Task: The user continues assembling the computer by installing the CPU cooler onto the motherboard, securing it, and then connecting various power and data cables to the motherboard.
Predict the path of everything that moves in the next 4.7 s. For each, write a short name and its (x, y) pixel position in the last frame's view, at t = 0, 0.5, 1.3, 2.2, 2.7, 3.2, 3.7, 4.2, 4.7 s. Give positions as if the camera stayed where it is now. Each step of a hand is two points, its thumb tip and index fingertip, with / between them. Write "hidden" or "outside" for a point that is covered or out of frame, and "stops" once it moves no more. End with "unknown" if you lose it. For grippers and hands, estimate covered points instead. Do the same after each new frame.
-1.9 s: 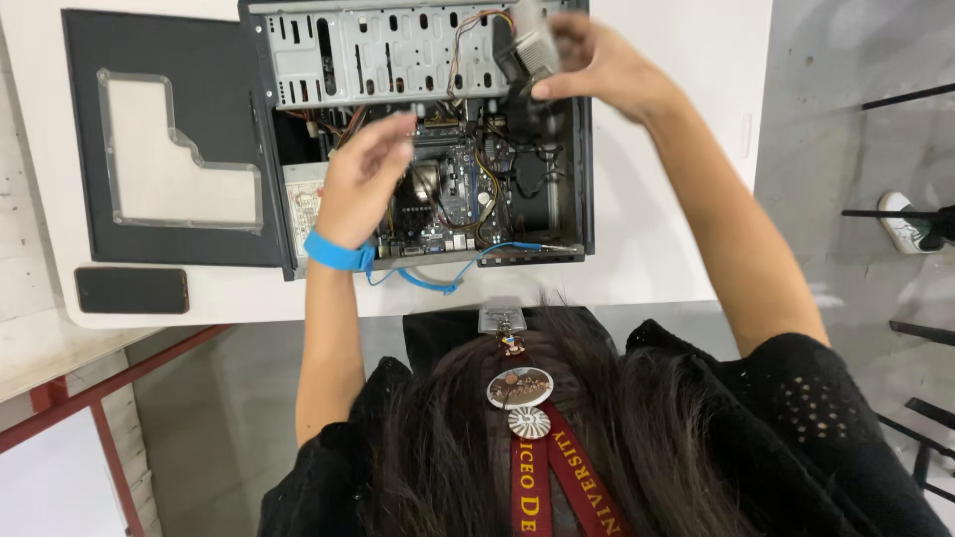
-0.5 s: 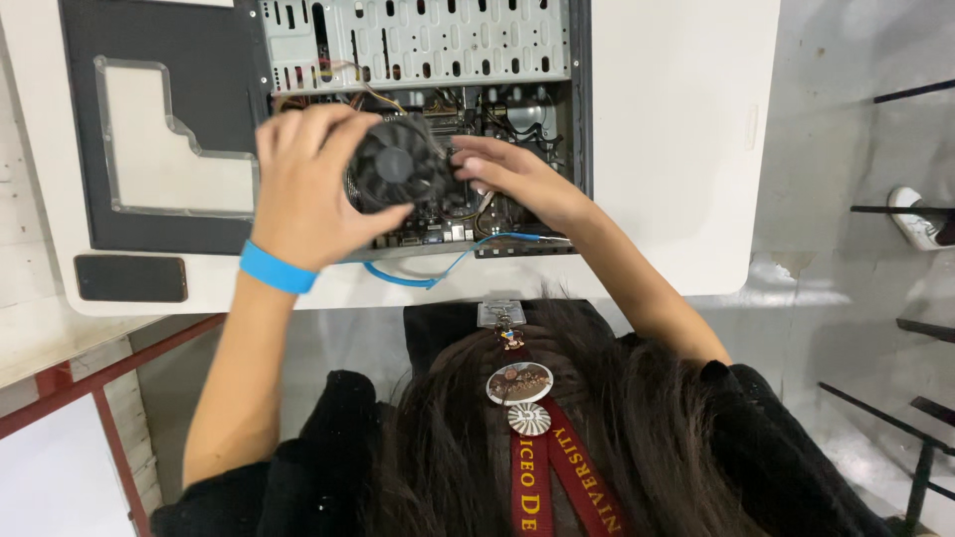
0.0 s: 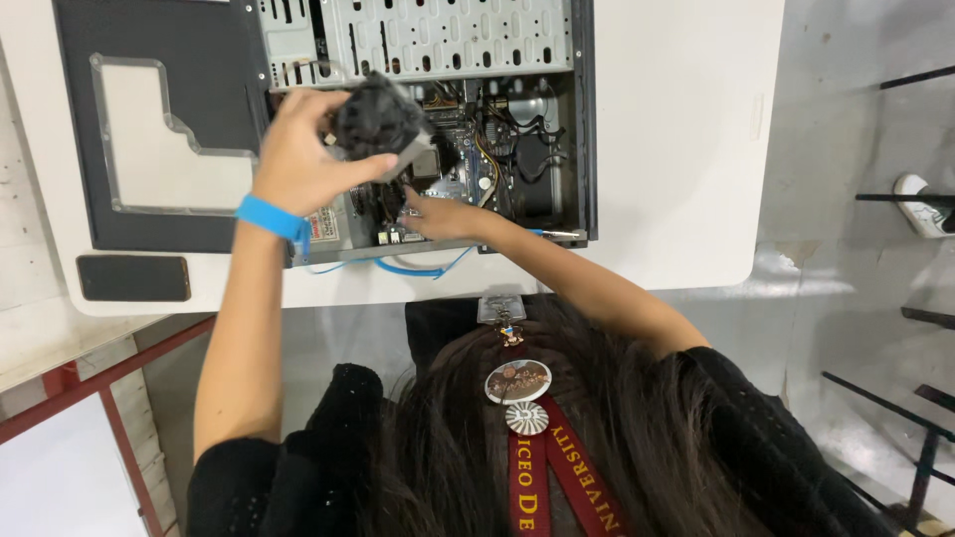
CPU cooler with black fan: (379, 124) (425, 154) (422, 160) stops
left hand: (393, 170)/(355, 108) (430, 194)/(411, 131) (420, 193)/(415, 138) (420, 198)/(413, 138) (382, 181)/(377, 170) (382, 172)/(380, 166) (380, 163)/(380, 163) (382, 163)/(385, 169) (381, 180)/(382, 158)
right hand: (395, 226)/(403, 190) (391, 236)/(401, 236) (433, 184)/(446, 178) (432, 174)/(438, 160) (432, 170)/(434, 162) (432, 200)/(415, 134) (426, 202)/(413, 136) (441, 199)/(449, 151) (441, 195)/(439, 132)

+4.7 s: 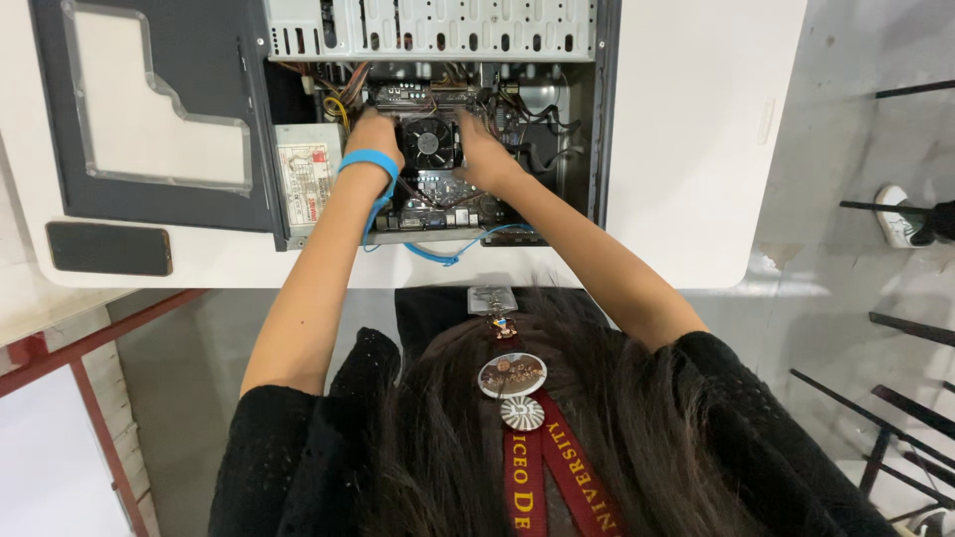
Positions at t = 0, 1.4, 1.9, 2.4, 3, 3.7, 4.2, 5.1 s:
left hand: (389, 157)/(390, 133) (415, 183)/(419, 116) (416, 178)/(416, 126) (399, 189)/(394, 170) (429, 212)/(395, 175) (422, 183)/(391, 156) (416, 178)/(390, 153) (417, 177)/(407, 154)
right hand: (451, 177)/(454, 110) (452, 163)/(452, 173) (452, 162)/(456, 174) (462, 168)/(456, 163) (473, 173)/(469, 167) (452, 160)/(466, 159) (445, 160)/(458, 164) (447, 158)/(459, 146)

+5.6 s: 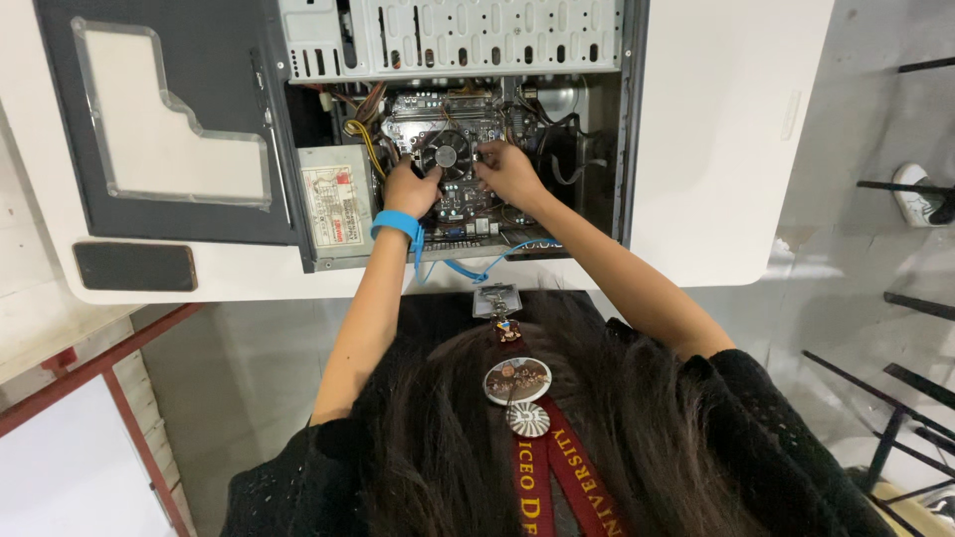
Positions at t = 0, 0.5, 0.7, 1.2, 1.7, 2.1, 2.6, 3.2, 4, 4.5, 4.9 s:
left hand: (445, 172)/(415, 164) (447, 177)/(422, 173) (443, 174)/(425, 173) (442, 175)/(422, 172) (431, 166)/(428, 173) (435, 193)/(436, 191) (450, 194)/(453, 125) (450, 182)/(436, 158) (417, 158)/(417, 154) stops
right hand: (468, 168)/(475, 150) (477, 163)/(476, 150) (493, 174)/(486, 146) (486, 164)/(482, 152) (482, 161)/(474, 151) (467, 159)/(465, 165) (466, 159)/(468, 157) (465, 164)/(469, 158) (472, 157)/(474, 152) (488, 171)/(476, 154) (480, 172)/(477, 148)

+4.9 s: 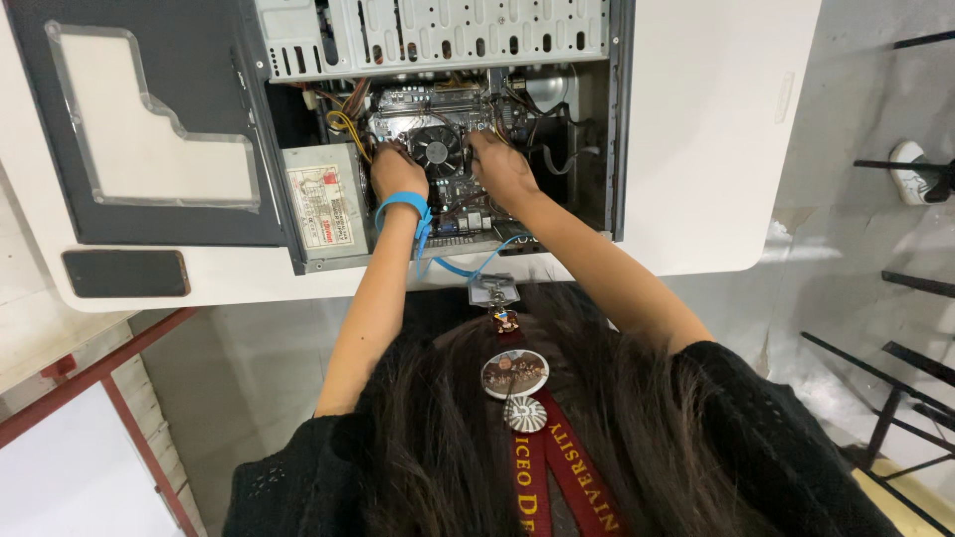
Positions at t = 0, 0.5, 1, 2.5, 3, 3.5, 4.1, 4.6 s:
left hand: (401, 152)/(404, 156) (404, 155)/(399, 153) (403, 158)/(390, 150) (414, 153)/(415, 167) (438, 183)/(431, 128) (430, 187)/(418, 137) (399, 166)/(400, 169) (401, 154)/(398, 152)

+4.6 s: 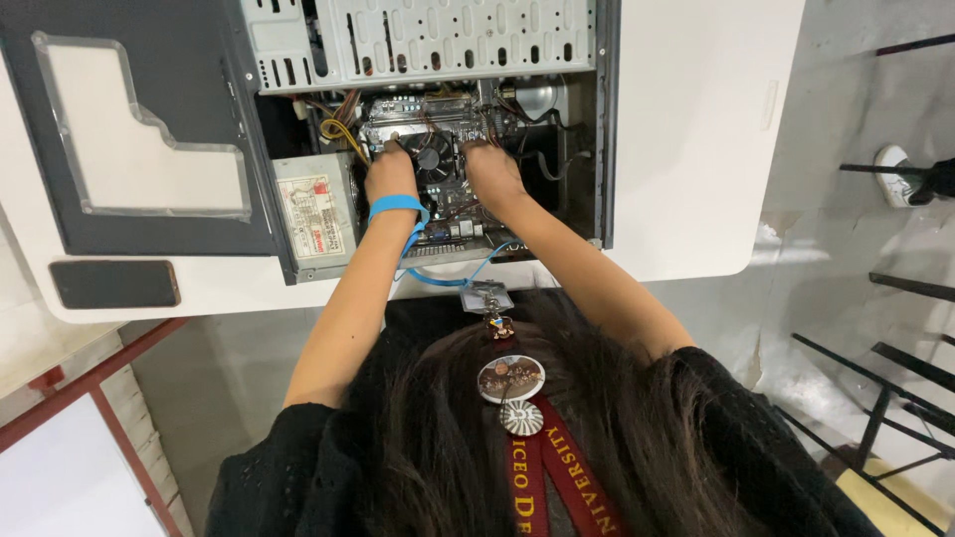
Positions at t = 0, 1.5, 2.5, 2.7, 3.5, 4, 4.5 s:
left hand: (394, 159)/(391, 157) (434, 187)/(397, 130) (441, 180)/(414, 128) (450, 181)/(419, 135) (466, 186)/(465, 144) (479, 164)/(476, 140) (477, 158)/(469, 153)

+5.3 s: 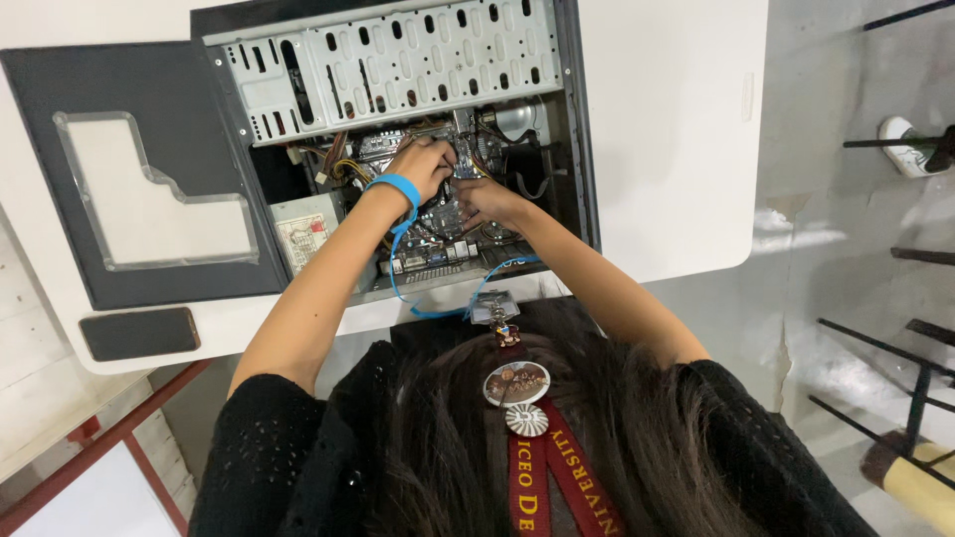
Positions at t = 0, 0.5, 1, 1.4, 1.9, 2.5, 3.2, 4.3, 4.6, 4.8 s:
left hand: (462, 175)/(463, 167) (463, 175)/(463, 171) (458, 171)/(458, 169) (421, 208)/(419, 196) (284, 357)/(247, 351) (305, 268)/(310, 249) (372, 257)/(370, 229) (383, 188)/(383, 184) (380, 192)/(386, 202) (374, 190)/(375, 206)
right hand: (451, 203)/(438, 196) (452, 206)/(441, 205) (454, 205)/(444, 207) (505, 230)/(486, 212) (493, 245)/(471, 230) (403, 191)/(405, 184) (373, 185)/(369, 184) (378, 191)/(374, 180) (388, 193)/(376, 181) (408, 193)/(390, 184)

